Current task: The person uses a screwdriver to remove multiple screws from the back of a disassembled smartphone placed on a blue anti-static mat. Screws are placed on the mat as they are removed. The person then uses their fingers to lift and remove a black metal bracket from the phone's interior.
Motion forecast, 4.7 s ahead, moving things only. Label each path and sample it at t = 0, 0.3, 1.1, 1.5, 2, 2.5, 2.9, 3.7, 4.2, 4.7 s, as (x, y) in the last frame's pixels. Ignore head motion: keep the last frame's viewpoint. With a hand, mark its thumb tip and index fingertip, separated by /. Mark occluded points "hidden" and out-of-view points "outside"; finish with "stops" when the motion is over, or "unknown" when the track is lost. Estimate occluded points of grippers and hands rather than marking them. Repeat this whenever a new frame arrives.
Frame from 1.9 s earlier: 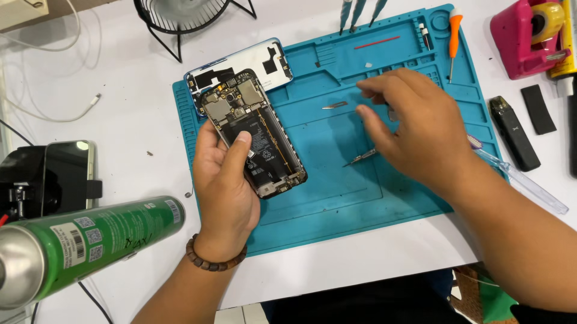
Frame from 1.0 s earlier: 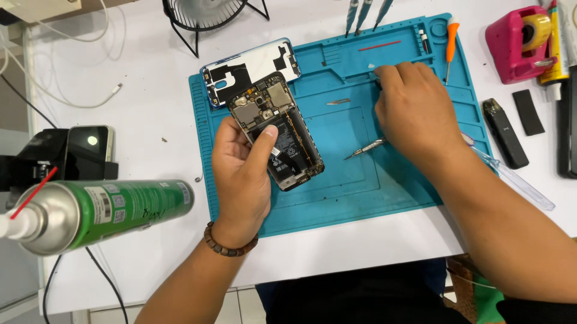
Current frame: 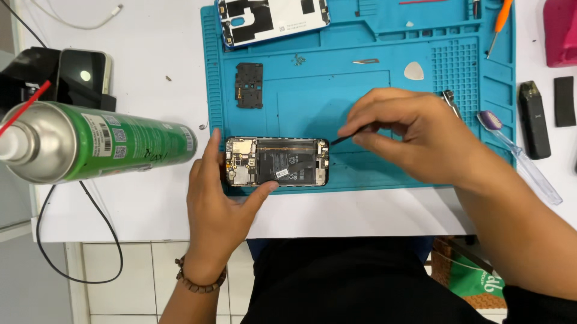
small black speaker cover: (348, 136) (329, 156) (323, 162) (324, 161) (324, 156) (323, 157) (326, 159) (326, 166) stops
silver precision screwdriver: (402, 108) (402, 108) (402, 108) (402, 108) (402, 108) (402, 108) (402, 108) (412, 111) (471, 79) (446, 123)
metal tweezers: (453, 106) (453, 106) (453, 106) (453, 106) (453, 106) (453, 106) (453, 106) (465, 110) (472, 112) (467, 109)
left hand: (274, 185)/(214, 132) (275, 190)/(226, 138) (307, 184)/(302, 173) (313, 175)/(320, 176) (319, 180)/(322, 178) (319, 180)/(323, 177) (323, 180)/(328, 175) (341, 184)/(335, 159) (330, 124)/(329, 112) (313, 77)/(316, 88)
right hand: (354, 136)/(340, 135) (331, 158)/(325, 146) (328, 163)/(322, 145) (327, 160)/(321, 141) (325, 157)/(323, 140) (330, 164)/(323, 138) (348, 156)/(327, 143) (448, 100)/(429, 99) (489, 78)/(489, 78) (459, 130)/(466, 124)

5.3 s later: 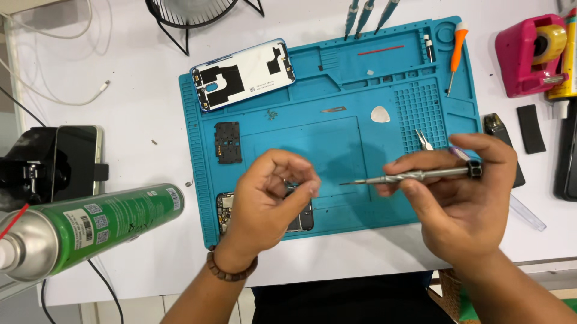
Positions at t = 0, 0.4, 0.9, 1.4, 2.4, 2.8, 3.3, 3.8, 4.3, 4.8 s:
silver precision screwdriver: (412, 176) (384, 192) (378, 199) (365, 177) (303, 193) (299, 195) (305, 193) (311, 194) (308, 195) (306, 196)
left hand: (314, 182)/(307, 171) (302, 198)/(289, 176) (301, 194)/(285, 176) (302, 213)/(293, 195) (304, 221)/(299, 203) (304, 220)/(297, 202) (305, 222)/(299, 201) (305, 224)/(301, 205) (307, 225)/(302, 203) (303, 229)/(299, 207)
right hand: (407, 182)/(452, 145) (377, 199)/(420, 179) (370, 214)/(408, 204) (350, 183)/(376, 170) (292, 210)/(312, 192) (289, 208)/(310, 200) (304, 196)/(314, 198) (292, 203)/(322, 194) (307, 188)/(320, 192) (290, 204)/(312, 192)

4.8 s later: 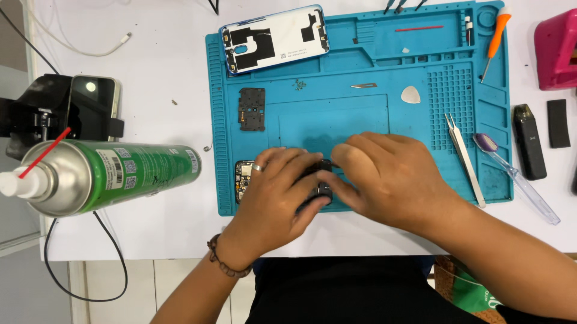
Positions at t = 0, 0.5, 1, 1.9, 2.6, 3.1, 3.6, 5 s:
silver precision screwdriver: (334, 166) (367, 151) (391, 139) (396, 145) (363, 179) (367, 182) (378, 188) (319, 208)
left hand: (330, 197)/(326, 176) (288, 84)/(289, 87) (284, 95)/(280, 99) (311, 160)/(300, 147) (294, 162)/(282, 151) (303, 183)/(288, 170) (309, 190)/(308, 170) (325, 198)/(316, 166)
right hand: (319, 171)/(344, 160) (344, 156)/(355, 148) (365, 140)/(395, 118) (380, 149)/(429, 126) (357, 190)/(405, 206) (361, 198)/(408, 198) (364, 195)/(396, 181) (309, 220)/(331, 213)

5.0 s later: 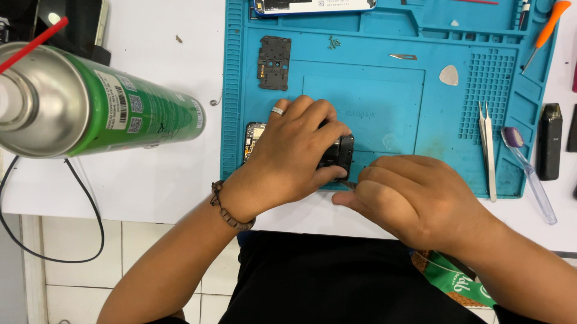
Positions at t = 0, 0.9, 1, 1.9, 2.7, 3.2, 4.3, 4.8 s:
silver precision screwdriver: (352, 185) (345, 189) (341, 190) hidden (354, 188) hidden (456, 161) (440, 166)
left hand: (342, 175)/(341, 139) (343, 176)/(338, 142) (343, 176)/(338, 142) (328, 48)/(328, 52) (311, 45)/(312, 53) (331, 83)/(340, 76) (347, 159)/(337, 138) (349, 154)/(338, 138)
right hand: (336, 198)/(368, 193) (334, 205)/(360, 194) (342, 199)/(363, 210) (370, 200)/(366, 207) (337, 195)/(378, 196) (349, 191)/(374, 198) (430, 169)/(508, 156) (420, 177)/(477, 182)

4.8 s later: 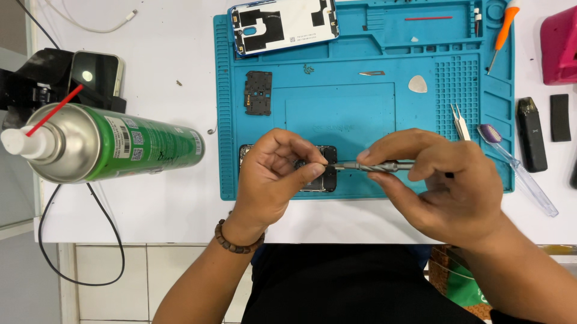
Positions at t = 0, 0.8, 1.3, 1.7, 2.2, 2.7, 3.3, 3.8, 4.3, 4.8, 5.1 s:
silver precision screwdriver: (389, 167) (345, 164) (343, 165) (342, 165) (340, 166) (365, 158) (405, 146) (391, 160) (350, 167) (342, 170) hidden
left hand: (320, 165)/(308, 153) (332, 174)/(335, 145) (300, 83)/(302, 74) (302, 75)/(304, 75) (298, 66)/(297, 78) (296, 81)/(289, 87) (315, 138)/(321, 143) (312, 138)/(320, 139) (331, 183)/(332, 175) stops
right hand: (377, 179)/(418, 177) (339, 168)/(362, 164) (332, 171)/(339, 160) (350, 161)/(349, 169) (325, 173)/(349, 162) (332, 163)/(348, 167) (394, 153)/(442, 156) (378, 166)/(420, 192) (354, 173)/(371, 166) (346, 174)/(362, 167) (336, 178)/(359, 175)

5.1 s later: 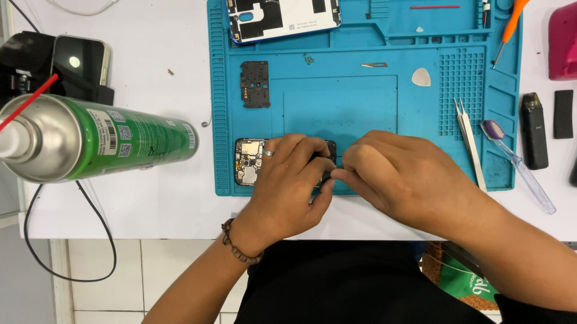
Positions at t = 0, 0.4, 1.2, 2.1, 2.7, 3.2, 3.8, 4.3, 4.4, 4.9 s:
silver precision screwdriver: hidden hidden hidden hidden (403, 147) (405, 149) (372, 154) (334, 154) (333, 155) hidden
left hand: (331, 179)/(328, 171) (291, 93)/(294, 86) (299, 50)/(296, 65) (298, 123)/(304, 118) (313, 154)/(306, 135) (313, 156)/(308, 138) (329, 164)/(333, 144) (327, 168)/(327, 143) (327, 168)/(326, 144) (299, 102)/(300, 92)
right hand: (337, 174)/(362, 171) (318, 173)/(354, 183) (344, 169)/(344, 168) (338, 168)/(351, 167) (384, 157)/(442, 142) (383, 161)/(441, 146) (354, 170)/(375, 150) (339, 162)/(351, 153) (335, 163)/(348, 156) (315, 170)/(351, 171)

